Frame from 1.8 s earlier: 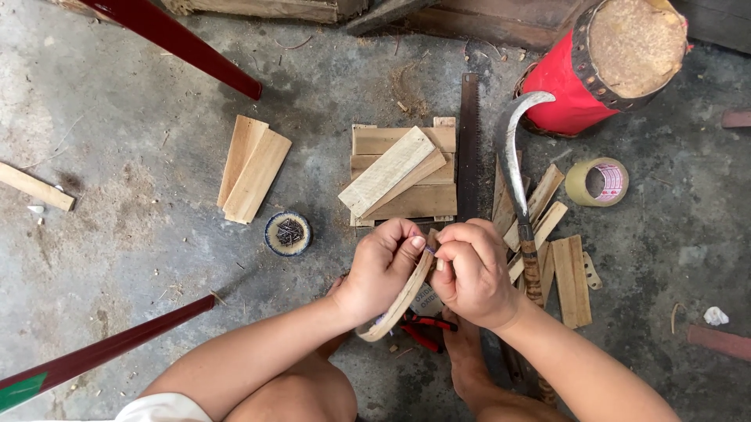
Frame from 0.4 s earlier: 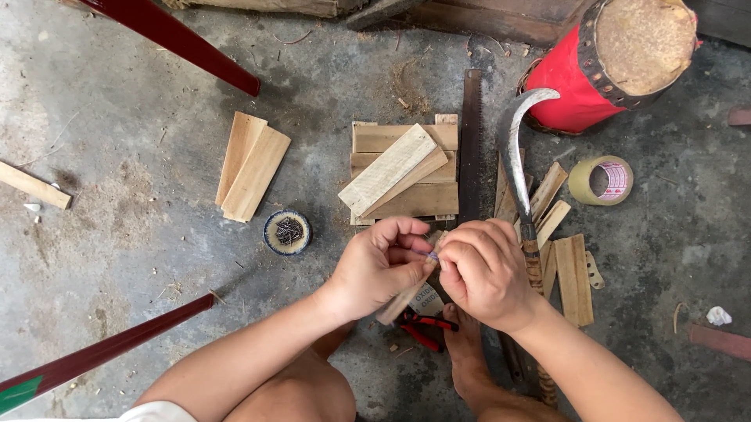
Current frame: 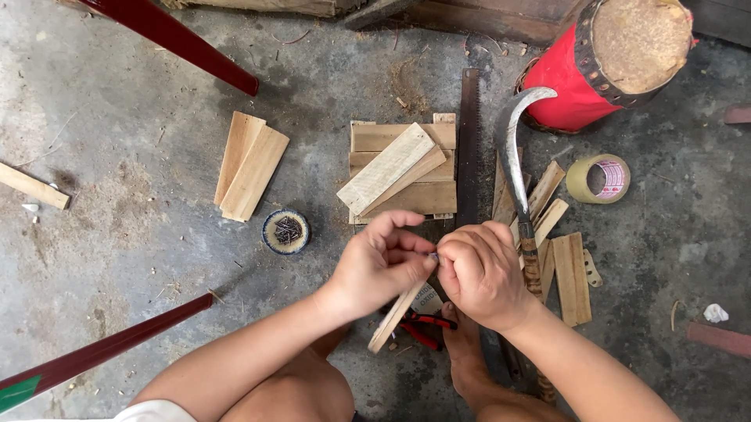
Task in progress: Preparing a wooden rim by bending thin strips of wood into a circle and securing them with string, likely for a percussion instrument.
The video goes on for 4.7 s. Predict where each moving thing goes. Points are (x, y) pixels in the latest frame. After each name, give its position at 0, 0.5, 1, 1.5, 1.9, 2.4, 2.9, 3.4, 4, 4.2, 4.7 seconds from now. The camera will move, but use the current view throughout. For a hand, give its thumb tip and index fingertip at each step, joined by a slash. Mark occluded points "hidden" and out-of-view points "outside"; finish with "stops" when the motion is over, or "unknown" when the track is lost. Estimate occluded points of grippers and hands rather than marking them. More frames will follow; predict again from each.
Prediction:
bent wooden hoop with purple binding: (401, 305) (395, 299) (389, 300) (443, 307) (436, 205) (412, 212) (405, 216) (415, 228) (413, 234) (416, 219) (404, 223)
left hand: (428, 265)/(422, 220) (423, 254)/(424, 246) (423, 251)/(420, 259) (427, 260)/(424, 264) (435, 276)/(427, 249) (439, 266)/(429, 254) (430, 261)/(420, 248) (425, 256)/(422, 249) (423, 260)/(424, 249) (423, 262)/(424, 251) (432, 257)/(433, 260)
right hand: (444, 248)/(443, 257) (438, 257)/(437, 264) (437, 260)/(439, 268) (442, 252)/(441, 255) (447, 253)/(442, 256) (444, 257)/(440, 260) (444, 258)/(445, 260) (443, 254)/(441, 255) (436, 258)/(433, 254) (441, 258)/(435, 259) (434, 266)/(429, 271)

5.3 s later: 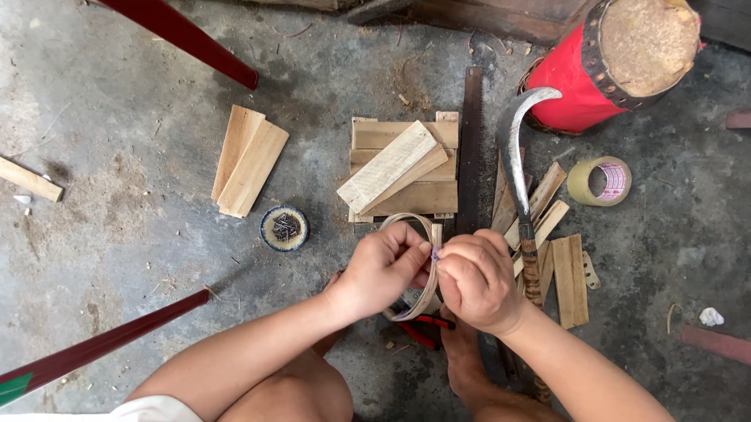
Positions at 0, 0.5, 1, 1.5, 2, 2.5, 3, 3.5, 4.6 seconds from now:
bent wooden hoop with purple binding: (408, 266) (400, 260) (421, 235) (411, 260) (410, 249) (419, 238) (417, 240) (408, 240) (434, 241)
left hand: (425, 246)/(425, 261) (422, 245)/(419, 257) (420, 241)/(421, 252) (437, 258)/(444, 243) (431, 247)/(435, 247) (428, 258)/(427, 258) (425, 251)/(430, 253) (427, 251)/(434, 259) (423, 257)/(427, 261)
right hand: (442, 263)/(439, 266) (448, 250)/(442, 254) (445, 257)/(445, 261) (453, 245)/(447, 247) (449, 246)/(445, 248) (446, 245)/(444, 250) (445, 245)/(442, 249) (447, 248)/(443, 256) (442, 254)/(439, 257)

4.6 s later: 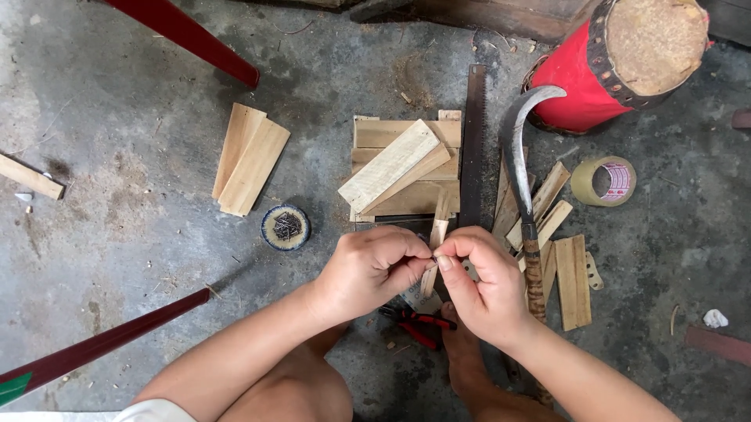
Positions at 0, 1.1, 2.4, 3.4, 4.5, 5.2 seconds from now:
bent wooden hoop with purple binding: (435, 240) (408, 236) (439, 145) (361, 188) (612, 252) (685, 297)
left hand: (425, 257)/(428, 261) (407, 210)/(429, 224) (450, 225)/(468, 194) (333, 194)/(359, 215) outside/(338, 363) outside
right hand: (443, 254)/(440, 257) (429, 270)/(437, 242) (466, 220)/(472, 201) (524, 287)/(543, 275) (639, 305)/(591, 299) (525, 292)/(519, 296)

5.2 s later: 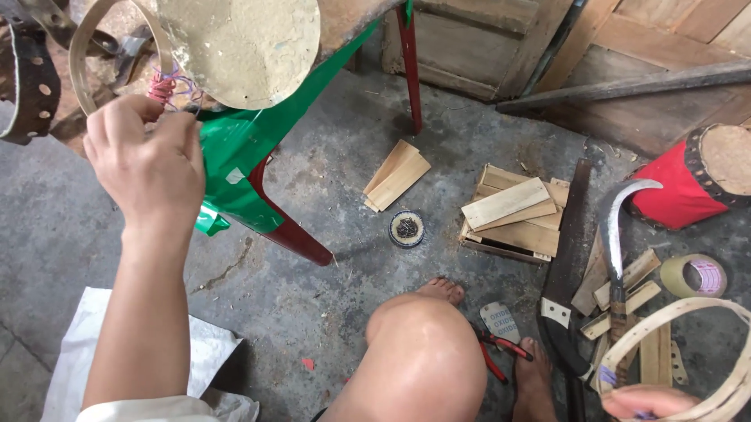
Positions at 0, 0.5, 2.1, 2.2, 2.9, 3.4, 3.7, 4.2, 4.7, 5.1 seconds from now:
bent wooden hoop with purple binding: (681, 366) (658, 347) (671, 309) (664, 301) (607, 254) (593, 240) (576, 214) (585, 245) (595, 275) (584, 266)
piece of purple string: (180, 87) (143, 75) hidden hidden (547, 267) (556, 277) (626, 261) (602, 296) (564, 257) (559, 257)
wooden hoop with pink binding: (121, 59) (56, 37) (24, 58) (24, 58) hidden hidden hidden hidden hidden hidden
left hand: (192, 123)/(186, 113) (141, 102)/(141, 101) unknown
right hand: (527, 338)/(520, 345) (511, 316)/(502, 324) (624, 365)/(615, 345) (633, 343)/(616, 325) (552, 276)/(545, 261) (536, 289)/(543, 273) (683, 281)/(694, 268) (670, 317)/(662, 298) (582, 265)/(571, 254) (575, 265)/(565, 271)

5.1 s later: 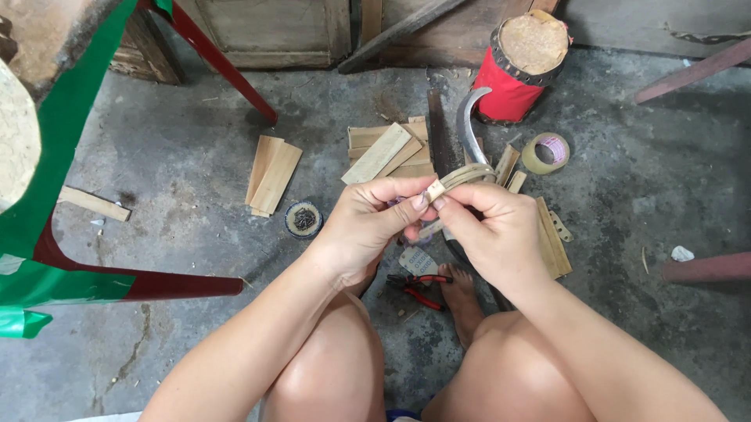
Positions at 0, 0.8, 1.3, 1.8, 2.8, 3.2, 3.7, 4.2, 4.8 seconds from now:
bent wooden hoop with purple binding: (448, 199) (427, 173) (434, 204) (436, 192) (417, 171) (405, 173) (416, 193) (421, 207) (404, 196)
piece of purple string: (427, 200) (517, 193) (518, 103) (407, 182) hidden hidden (410, 148) (384, 189) (393, 197)
left hand: (427, 198)/(434, 177) (442, 234)/(449, 226) (460, 256)/(474, 247) (405, 179)/(410, 175) (424, 224)/(431, 212) (426, 237)/(448, 212) (381, 175)/(385, 170) (370, 173)/(374, 177) (376, 182)/(381, 176)
right hand: (440, 202)/(433, 210) (494, 189)/(481, 194) (427, 179)/(427, 177) (418, 222)/(415, 153) (445, 166)/(436, 158) (429, 184)/(422, 178) (416, 193)/(413, 174) (396, 206)/(395, 211) (422, 225)/(411, 224)

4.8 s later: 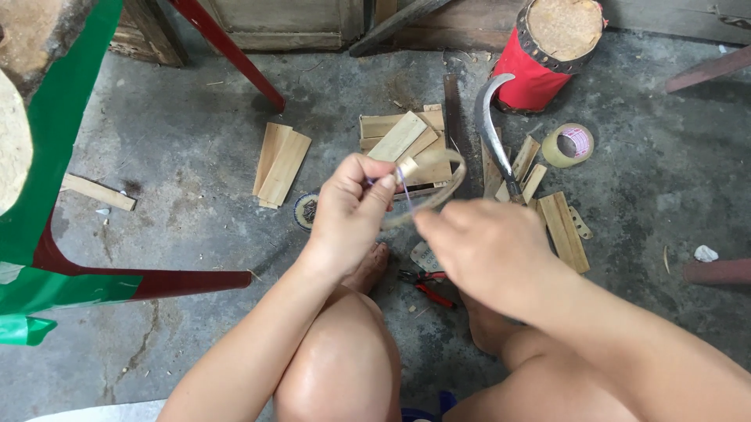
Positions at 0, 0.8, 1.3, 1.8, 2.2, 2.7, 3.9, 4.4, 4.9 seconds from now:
bent wooden hoop with purple binding: (417, 190) (431, 191) (431, 201) (410, 194) (408, 180) (437, 214) (430, 195) (450, 221) (425, 206)
piece of purple string: (405, 191) (441, 225) (397, 179) (388, 178) (402, 186) (426, 207) (432, 211) (428, 206) (396, 184)
left hand: (387, 174)/(392, 167) (437, 232)/(448, 223) (388, 180)/(393, 175) (377, 171)/(379, 169) (388, 186)/(393, 188) (417, 228)/(432, 222) (409, 215)/(414, 207) (434, 231)/(440, 234) (389, 179)/(391, 178)
right hand: (436, 222)/(424, 219) (447, 184)/(438, 175) (442, 192)/(435, 180) (416, 196)/(406, 213) (444, 207)/(422, 208) (434, 152)/(424, 148) (458, 203)/(442, 200) (426, 158)/(425, 160) (406, 211)/(400, 189)

